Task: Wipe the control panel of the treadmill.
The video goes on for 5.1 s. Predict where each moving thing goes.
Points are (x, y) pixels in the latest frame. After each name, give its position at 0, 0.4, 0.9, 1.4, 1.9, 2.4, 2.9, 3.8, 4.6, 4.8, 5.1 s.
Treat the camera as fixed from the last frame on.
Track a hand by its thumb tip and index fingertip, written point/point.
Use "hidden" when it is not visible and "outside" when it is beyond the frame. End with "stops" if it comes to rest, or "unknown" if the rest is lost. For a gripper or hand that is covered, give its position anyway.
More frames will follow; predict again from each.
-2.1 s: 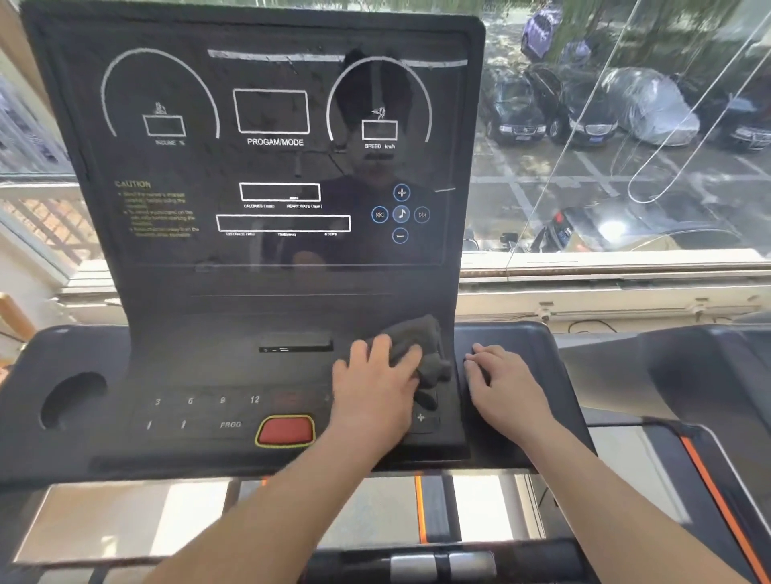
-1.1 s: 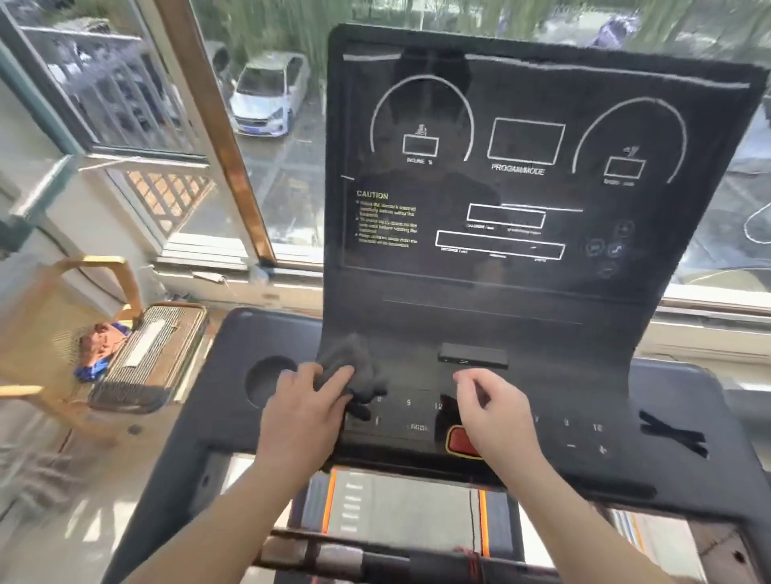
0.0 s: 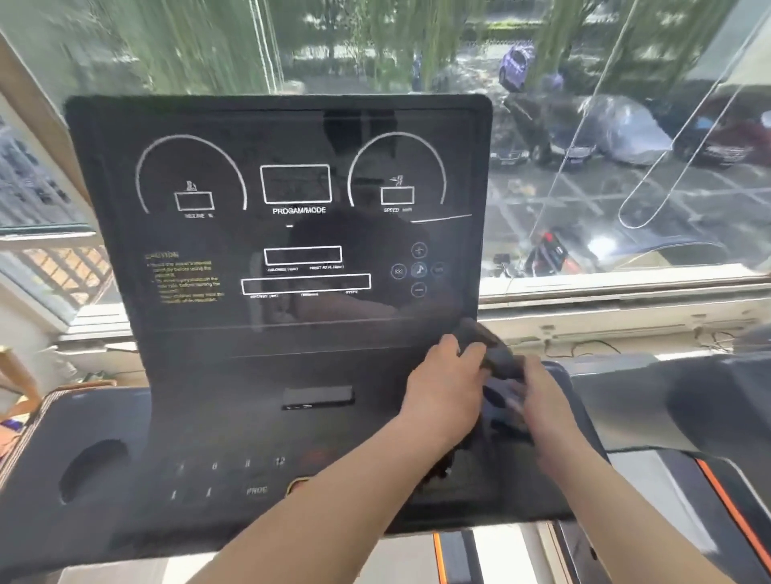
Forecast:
dark gray cleaning cloth: (479, 352) (437, 314) (265, 315) (432, 317) (299, 333) (145, 153) (269, 271) (450, 86) (358, 170) (333, 211) (356, 333)
left hand: (481, 368)/(478, 350) (437, 348)/(452, 322) (264, 344)/(261, 319) (427, 357)/(450, 323) (294, 356)/(312, 335) (146, 191)/(138, 157) (251, 284)/(270, 274) (451, 120)/(449, 83) (349, 199)/(356, 170) (328, 243)/(329, 214) (353, 352)/(363, 331)
right hand: (519, 358)/(494, 367) (492, 336)/(477, 339) (478, 312)/(464, 312) (475, 313)/(451, 313) (362, 289)/(358, 276) (248, 121)/(256, 86) (265, 101)/(270, 85) (536, 109)/(486, 120) (497, 245)/(489, 251) (454, 276)/(451, 286) (404, 345)/(394, 365)

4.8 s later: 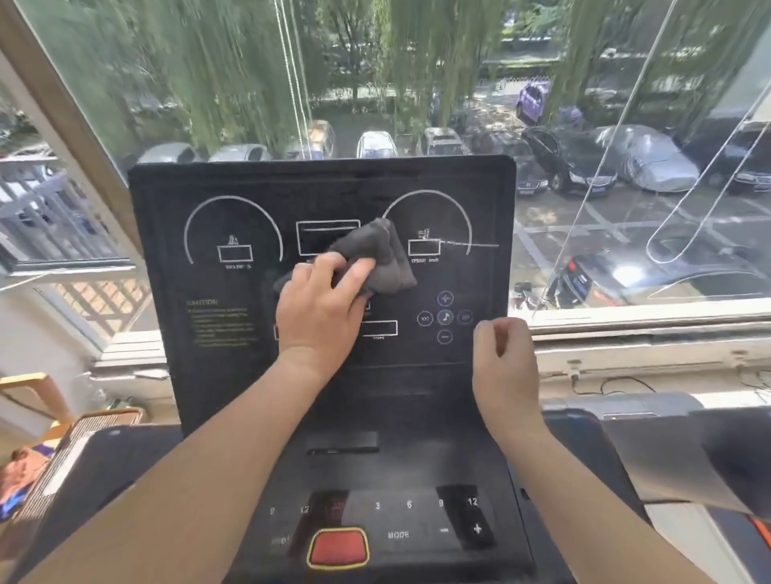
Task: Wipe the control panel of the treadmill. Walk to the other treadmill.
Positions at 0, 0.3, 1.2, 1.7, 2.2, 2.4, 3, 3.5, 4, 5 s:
dark gray cleaning cloth: (364, 259) (383, 377) (396, 531) outside hidden hidden hidden hidden hidden outside
left hand: (358, 289)/(360, 262) (380, 395)/(390, 374) (402, 472)/(432, 505) outside unknown
right hand: (483, 324)/(480, 335) (433, 393)/(423, 413) (421, 499)/(415, 501) outside unknown

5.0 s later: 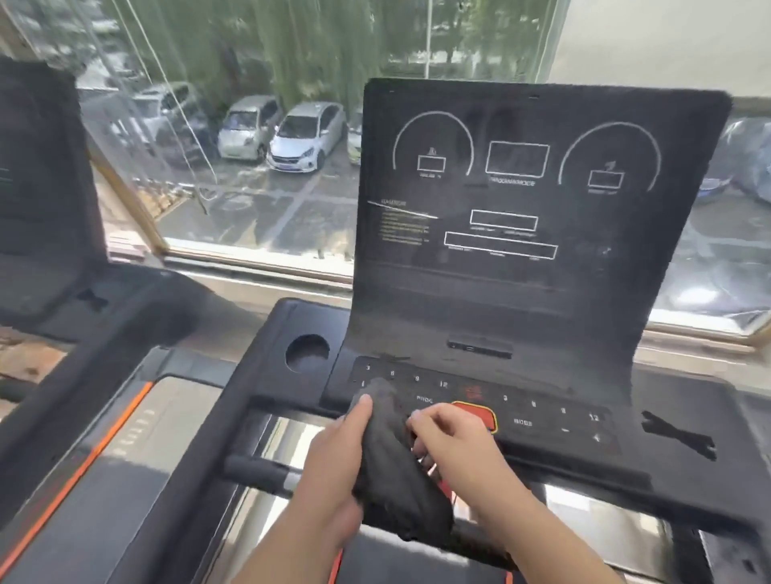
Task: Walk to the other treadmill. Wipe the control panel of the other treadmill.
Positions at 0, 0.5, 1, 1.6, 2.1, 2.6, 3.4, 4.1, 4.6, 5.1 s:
dark gray cleaning cloth: (395, 464) (371, 289) (371, 80) (396, 170) (400, 125) (404, 105) (419, 218) (438, 234) (444, 210) (499, 174)
left hand: (373, 401)/(387, 418) (355, 259)/(358, 267) (391, 105)/(391, 68) (423, 226)/(422, 173) (433, 173)/(424, 120) (426, 155)/(426, 98) (424, 266)/(439, 222) (409, 273)/(443, 245) (418, 257)/(449, 223) (490, 231)/(517, 182)
right hand: (414, 418)/(409, 437) (410, 225)/(403, 232) (493, 83)/(491, 82) (486, 85)/(493, 85) (491, 81)/(495, 84) (493, 81)/(496, 87) (494, 83)/(496, 85) (494, 84)/(493, 84) (498, 87)/(500, 78) (588, 89)/(586, 90)

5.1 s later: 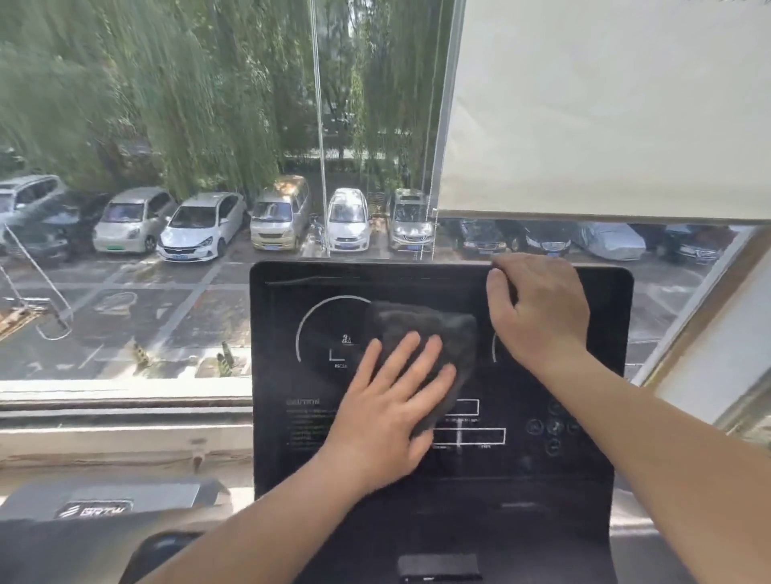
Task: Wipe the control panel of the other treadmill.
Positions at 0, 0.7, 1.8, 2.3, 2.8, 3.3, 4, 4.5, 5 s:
dark gray cleaning cloth: (422, 352) (474, 379) (513, 381) (593, 411) (600, 395) (556, 357) (597, 485) (600, 396) (575, 460)
left hand: (424, 421)/(445, 364) (471, 442)/(498, 394) (473, 436)/(519, 399) (555, 465)/(602, 431) (582, 454)/(618, 415) (587, 417)/(611, 369) (568, 511)/(581, 505) (583, 444)/(609, 415) (568, 513)/(590, 492)
right hand: (500, 272)/(494, 263) (510, 275)/(495, 259) (601, 278)/(575, 262) (630, 261)/(582, 262) (619, 261)/(577, 262) (600, 279)/(574, 262) (637, 360)/(602, 345) (642, 385)/(604, 385) (632, 448)/(592, 462)

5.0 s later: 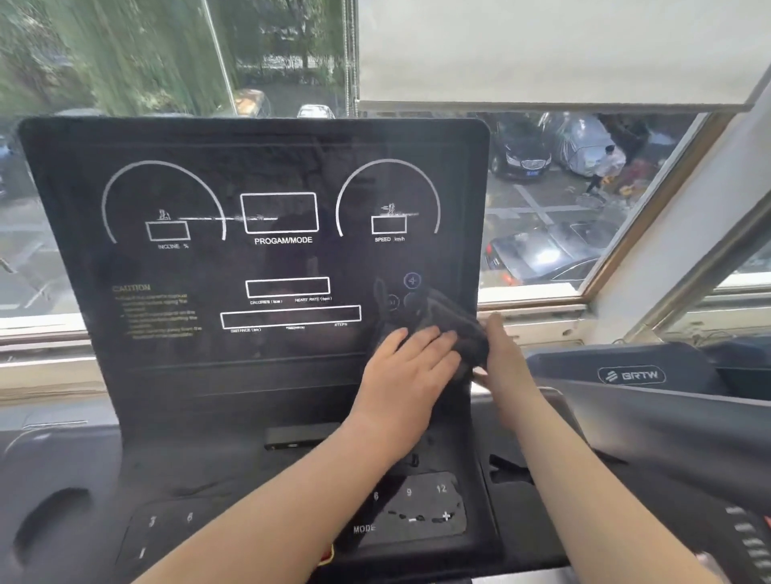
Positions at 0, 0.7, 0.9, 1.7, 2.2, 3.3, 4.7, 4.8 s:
dark gray cleaning cloth: (436, 331) (354, 373) (334, 374) (365, 371) (154, 393) (141, 517) (140, 551) (160, 545)
left hand: (424, 378)/(446, 358) (344, 398)/(351, 391) (321, 397)/(325, 397) (352, 395)/(361, 388) (132, 422)/(150, 417) outside/(162, 556) (113, 519)/(132, 502) (75, 504)/(83, 505)
right hand: (491, 316)/(453, 332) (470, 359)/(460, 376) (470, 364)/(461, 379) (442, 378)/(454, 367) (273, 430)/(252, 424) (233, 490)/(212, 484) (159, 557)/(181, 523) (118, 573)/(182, 521)

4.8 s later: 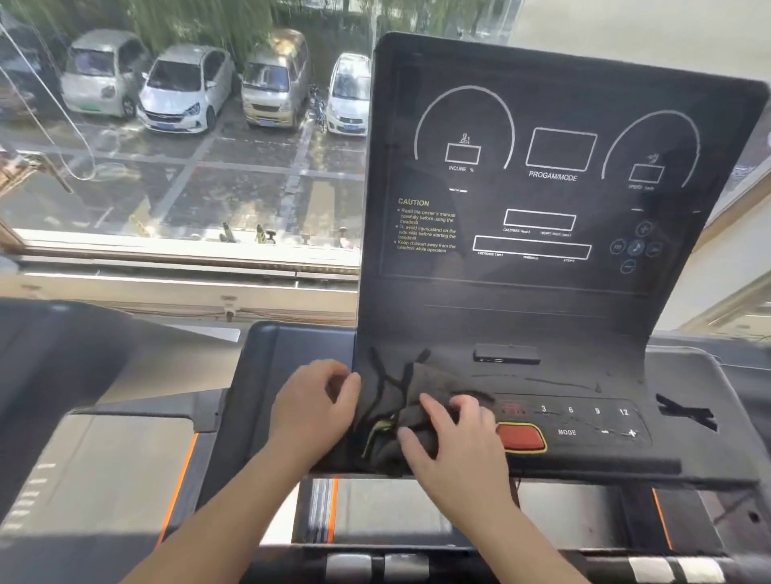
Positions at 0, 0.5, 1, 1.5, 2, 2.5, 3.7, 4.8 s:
dark gray cleaning cloth: (422, 419) (425, 419) (409, 415) (406, 428) (493, 421) (569, 414) (621, 383) (644, 388)
left hand: (355, 378)/(354, 380) (337, 394)/(339, 400) (334, 392)/(337, 403) (335, 393)/(338, 398) (431, 374)/(437, 362) (518, 403)/(523, 400) (602, 428)/(614, 425) (662, 448)/(653, 400)
right hand: (405, 432)/(424, 406) (423, 425)/(439, 404) (399, 425)/(418, 407) (399, 446)/(419, 431) (498, 422)/(497, 406) (568, 425)/(578, 414) (617, 384)/(631, 383) (680, 351)/(667, 358)

